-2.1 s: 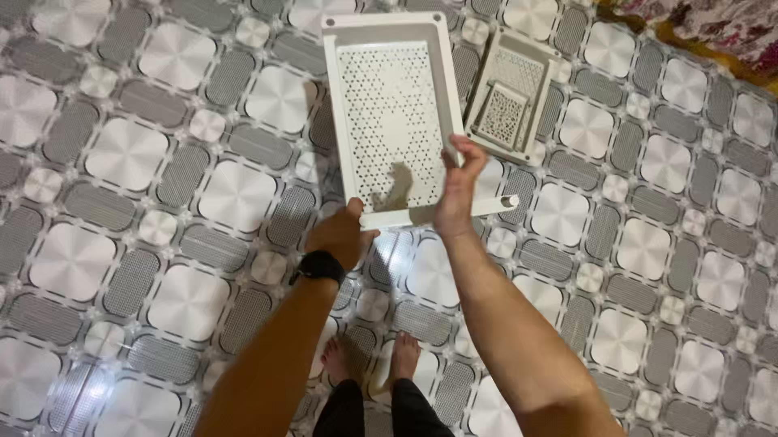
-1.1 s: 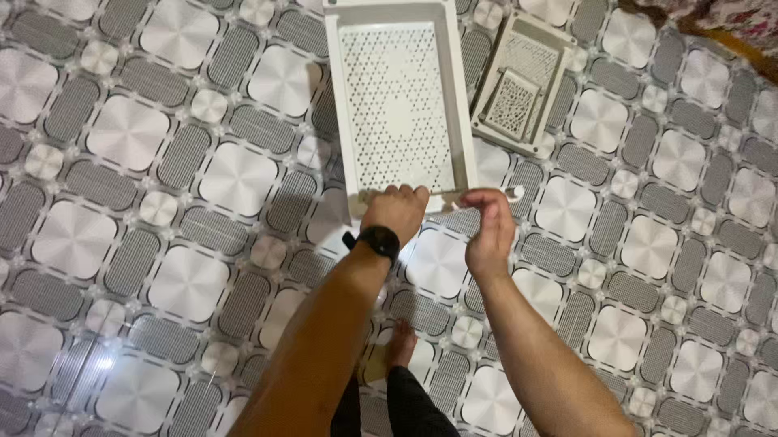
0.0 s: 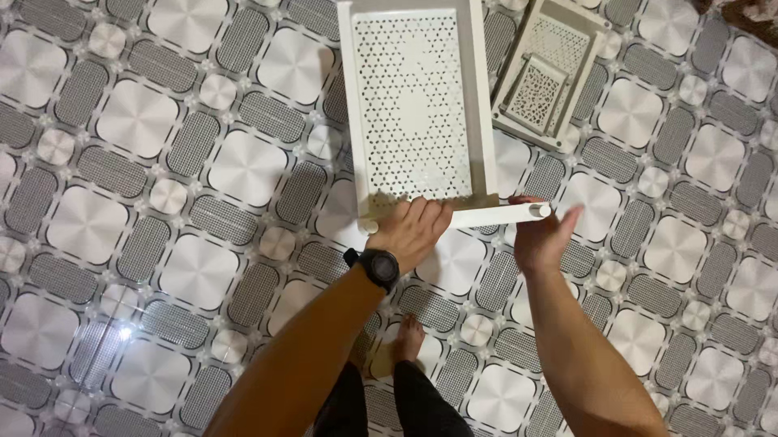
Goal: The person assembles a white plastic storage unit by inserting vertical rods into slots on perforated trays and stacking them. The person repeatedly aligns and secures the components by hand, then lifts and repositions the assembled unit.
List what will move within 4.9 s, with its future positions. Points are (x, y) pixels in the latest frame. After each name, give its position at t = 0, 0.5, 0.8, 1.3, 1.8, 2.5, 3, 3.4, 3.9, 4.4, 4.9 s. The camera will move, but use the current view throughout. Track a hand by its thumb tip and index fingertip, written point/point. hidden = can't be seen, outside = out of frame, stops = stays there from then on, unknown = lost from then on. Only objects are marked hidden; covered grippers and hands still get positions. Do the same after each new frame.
white perforated tray rack: (416, 107) (413, 98) (409, 94) (399, 89) (336, 59) (334, 100) (361, 70) (371, 26) (389, 31) (380, 24) (377, 38)
white lattice side panel: (457, 217) (436, 216) (429, 218) (435, 218) (449, 125) (464, 60) outside hidden hidden hidden outside
white lattice side panel: (535, 96) (535, 96) (535, 96) (535, 96) (535, 96) (535, 96) (535, 96) (535, 96) (535, 96) (514, 104) (568, 74)
left hand: (428, 228)/(442, 201) (413, 226)/(420, 203) (407, 234)/(416, 206) (339, 190)/(349, 166) (381, 202)/(373, 174) (336, 168)/(327, 136) (361, 219)/(356, 197) (405, 169)/(388, 143) (407, 166)/(377, 158) (393, 165)/(376, 147) (406, 185)/(383, 141)
right hand: (575, 208)/(528, 204) (507, 197)/(499, 207) (490, 201)/(470, 199) (496, 192)/(469, 189) (513, 165)/(476, 163) (372, 180)/(379, 196) (451, 129)/(465, 110) (478, 178)/(495, 176) (477, 163)/(492, 157) (491, 157)/(496, 153) (543, 160)/(544, 162)

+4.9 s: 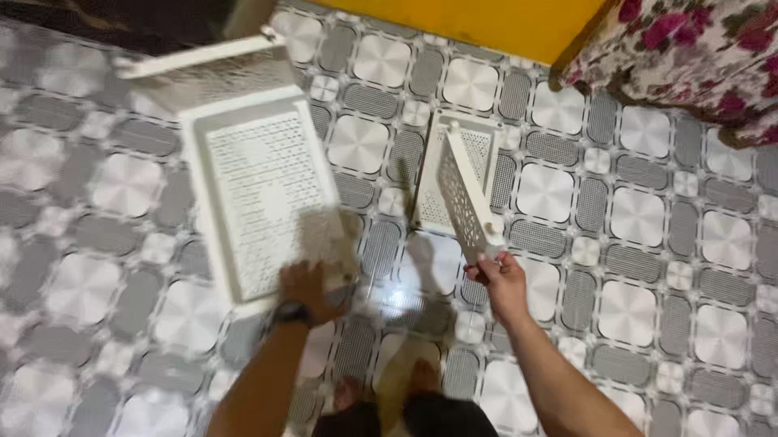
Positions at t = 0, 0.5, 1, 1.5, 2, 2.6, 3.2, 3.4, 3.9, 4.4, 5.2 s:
white lattice side panel: (216, 75) (109, 121) (109, 121) (109, 121) hidden hidden hidden hidden hidden hidden hidden
white lattice side panel: (468, 200) outside outside outside (278, 344) (280, 329) (277, 338) (279, 337) (274, 345) (258, 357) (270, 355)
left hand: (347, 308)/(317, 264) (241, 264)/(238, 230) (191, 369)/(179, 321) (227, 344)/(215, 326) (261, 308)/(249, 301) (265, 303)/(256, 290) (265, 309)/(256, 302) (265, 311)/(257, 304) (285, 314)/(257, 294) (267, 310)/(237, 287) (275, 299)/(258, 289)
right hand: (482, 257)/(484, 256) (510, 385)/(489, 380) (506, 383)/(498, 383) (396, 286)/(395, 266) (395, 266)/(401, 257) (394, 260)/(399, 249) (392, 272)/(396, 257) (394, 273)/(397, 259) (401, 263)/(402, 245) (397, 267)/(407, 239) (390, 270)/(408, 240)

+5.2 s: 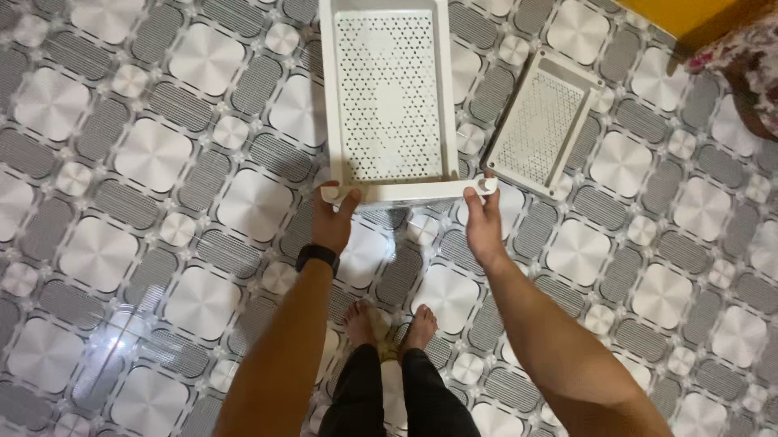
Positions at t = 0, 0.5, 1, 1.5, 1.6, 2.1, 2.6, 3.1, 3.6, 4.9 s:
white perforated tray rack: (388, 97) (388, 97) (383, 110) (371, 161) (362, 169) (367, 162) (409, 206) (409, 221) (408, 211) (447, 209)
white lattice side panel: hidden hidden hidden (512, 63) (515, 100) (532, 149) (476, 360) (460, 361) (462, 349) (445, 351)
white lattice side panel: (408, 193) (403, 190) (389, 206) (283, 198) (270, 183) (280, 144) (395, 122) (406, 131) (407, 125) (473, 120)
left hand: (357, 193)/(337, 184) (350, 190)/(334, 181) (332, 197)/(317, 188) (243, 207)/(276, 205) (234, 233)/(277, 224) (314, 235)/(292, 216) (354, 176)/(318, 155) (366, 203)/(351, 164) (364, 195)/(353, 152) (419, 177)/(423, 134)
right hand: (468, 190)/(486, 172) (468, 187)/(476, 170) (451, 213)/(461, 206) (315, 303)/(335, 259) (318, 294)/(328, 252) (421, 252)/(426, 219) (388, 286)/(385, 264) (426, 184)/(429, 139) (402, 176)/(419, 133) (453, 184)/(466, 139)

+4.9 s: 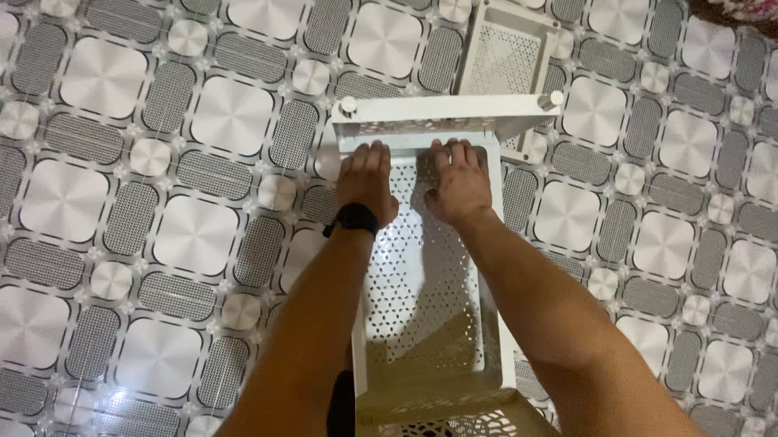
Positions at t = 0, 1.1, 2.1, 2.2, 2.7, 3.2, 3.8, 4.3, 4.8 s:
white lattice side panel: (452, 422) (445, 414) (437, 412) (436, 415) (442, 409) (433, 408) (443, 411) stops
white lattice side panel: (445, 114) (461, 118) (449, 119) (451, 120) (444, 116) (431, 117) (447, 119) (453, 122) (453, 124)
left hand: (389, 195)/(385, 142) (370, 256)/(361, 198) (339, 243)/(351, 197) (347, 239)/(352, 195) (336, 244)/(348, 192) (333, 271)/(341, 198) (348, 279)/(347, 196) (350, 272)/(352, 203) (347, 241)/(355, 198)
right hand: (432, 197)/(441, 139) (374, 173)/(392, 154) (384, 195)/(399, 142) (389, 195)/(402, 139) (399, 197)/(423, 145) (447, 191)/(468, 132) (438, 185)/(471, 138) (408, 188)/(428, 146) (382, 193)/(395, 145)

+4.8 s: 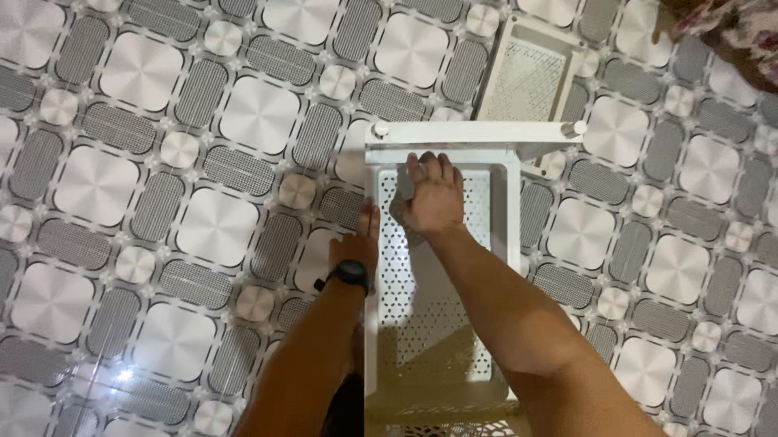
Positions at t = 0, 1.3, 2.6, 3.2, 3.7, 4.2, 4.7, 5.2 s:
left hand: (362, 248)/(372, 206) (365, 253)/(374, 211) (363, 246)/(368, 202) (356, 267)/(365, 205) (358, 268)/(367, 205) (366, 260)/(377, 211) (364, 247)/(373, 208) (364, 256)/(375, 212)
right hand: (400, 202)/(415, 155) (380, 201)/(389, 157) (418, 203)/(441, 150) (455, 198)/(472, 161) (473, 195)/(492, 155) (457, 187)/(489, 143) (427, 199)/(455, 162) (387, 207)/(407, 153)

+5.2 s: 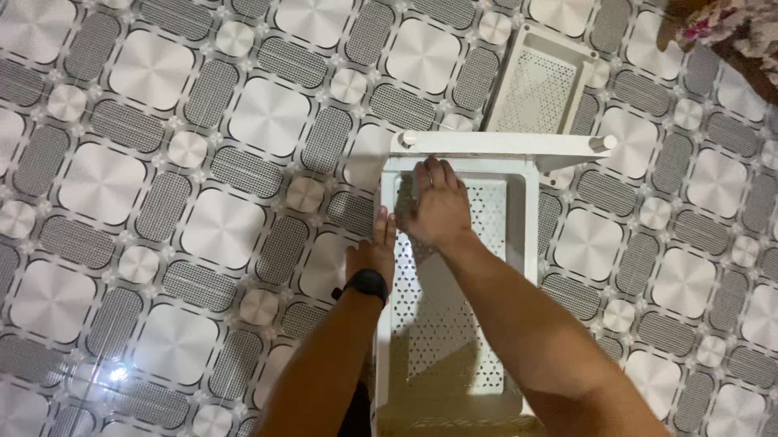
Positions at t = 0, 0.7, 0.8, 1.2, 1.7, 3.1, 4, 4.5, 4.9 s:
white perforated tray rack: (455, 289) (459, 285) (459, 278) (456, 282) (456, 281) (449, 275) stops
white lattice side panel: (501, 146) (505, 139) (504, 133) (502, 139) (501, 136) (484, 130) (479, 125) (475, 125) (474, 132)
left hand: (375, 258)/(387, 214) (384, 257)/(385, 239) (381, 264)/(384, 236) (384, 254)/(384, 226) (378, 248)/(385, 206) (370, 249)/(381, 201) (384, 185)/(366, 171) (372, 136)/(363, 139) (372, 143)/(367, 142)
right hand: (401, 210)/(424, 155) (385, 202)/(395, 152) (385, 203)/(394, 151) (385, 213)/(395, 160) (392, 204)/(409, 156) (433, 202)/(465, 149) (459, 211)/(494, 159) (545, 144)/(553, 167) (542, 147)/(547, 162)

